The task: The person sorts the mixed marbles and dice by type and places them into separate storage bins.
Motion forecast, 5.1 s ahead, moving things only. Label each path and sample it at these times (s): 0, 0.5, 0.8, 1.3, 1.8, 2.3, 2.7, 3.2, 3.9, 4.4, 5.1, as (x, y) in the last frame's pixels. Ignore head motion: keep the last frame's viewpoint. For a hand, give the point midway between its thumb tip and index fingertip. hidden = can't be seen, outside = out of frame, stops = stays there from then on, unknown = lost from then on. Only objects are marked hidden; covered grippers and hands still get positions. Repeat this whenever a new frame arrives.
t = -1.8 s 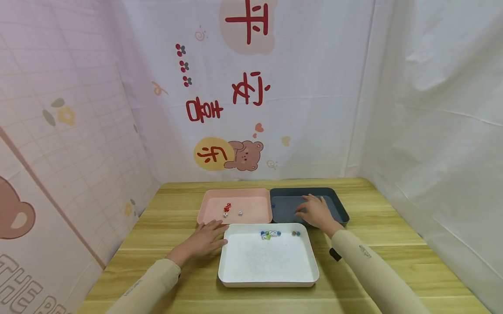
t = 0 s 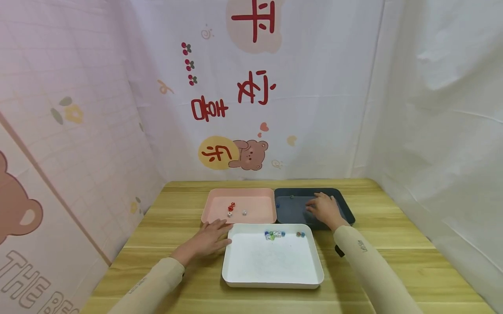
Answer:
brownish glass marble: (299, 234) (299, 234) (299, 234) (299, 234) (299, 234) (299, 234) (297, 234) (294, 231) (293, 220) (300, 212) (307, 209)
right hand: (308, 209) (300, 210) (296, 212) (295, 229) (298, 236) (300, 238) (298, 240) (294, 236) (295, 224) (302, 215) (309, 210)

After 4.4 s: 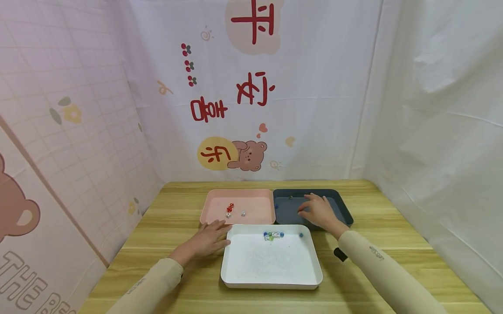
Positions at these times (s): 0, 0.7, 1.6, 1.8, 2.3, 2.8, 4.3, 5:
brownish glass marble: (299, 212) (305, 209) (303, 206) (303, 201) stops
right hand: (300, 216) (308, 211) (307, 207) (308, 207) (306, 210) (303, 212) (302, 236) (304, 240)

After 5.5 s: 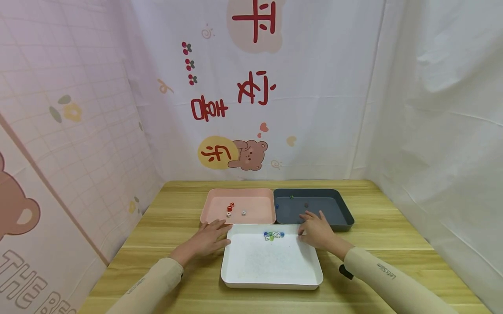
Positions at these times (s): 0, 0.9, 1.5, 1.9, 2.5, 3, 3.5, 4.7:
blue glass marble: (300, 233) (301, 219) (311, 211) (310, 210) (310, 207) hidden hidden hidden
right hand: (301, 240) (303, 223) (313, 214) (310, 213) (312, 208) (310, 209) (303, 209) (289, 224)

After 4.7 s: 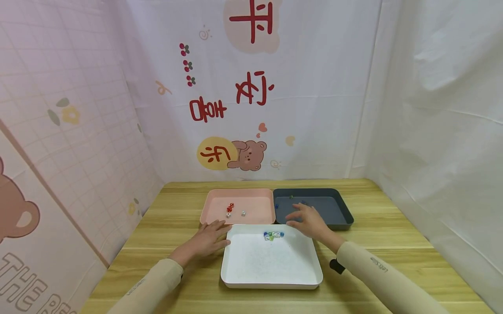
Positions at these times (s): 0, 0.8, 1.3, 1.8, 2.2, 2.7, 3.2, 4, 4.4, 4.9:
blue glass marble: (282, 234) (282, 234) (283, 235) (283, 235) (283, 234) (283, 229) (286, 223) (303, 214) (311, 210) (311, 207)
right hand: (288, 223) (284, 236) (284, 238) (284, 242) (284, 239) (284, 232) (288, 226) (304, 216) (313, 212) (312, 209)

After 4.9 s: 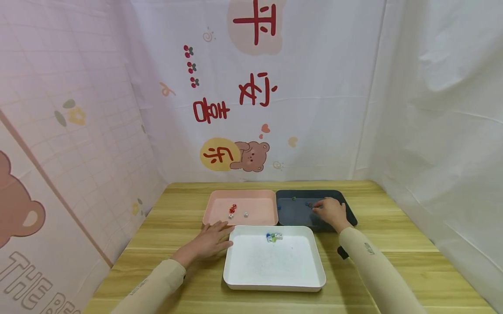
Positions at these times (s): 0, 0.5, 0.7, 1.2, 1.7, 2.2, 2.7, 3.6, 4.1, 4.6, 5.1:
right hand: (315, 210) (315, 209) (314, 210) (313, 211) (313, 212) (310, 213) (307, 214) (306, 222) (307, 231) stops

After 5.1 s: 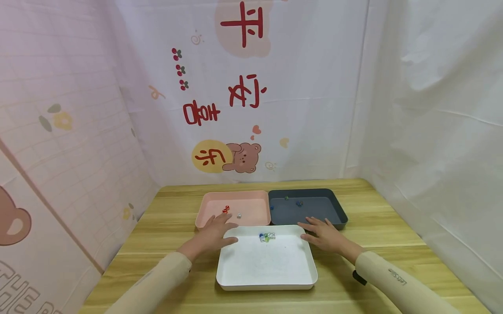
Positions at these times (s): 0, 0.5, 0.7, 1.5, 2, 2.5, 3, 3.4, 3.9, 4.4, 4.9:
small white die: (262, 240) (262, 240) (262, 240) (261, 239) (262, 238) (256, 229) (238, 212) (229, 213) (229, 214) hidden hidden
left hand: (238, 235) (259, 239) (261, 241) (263, 243) (264, 244) (258, 233) (239, 217) (230, 215) (230, 214) (232, 214) (244, 218)

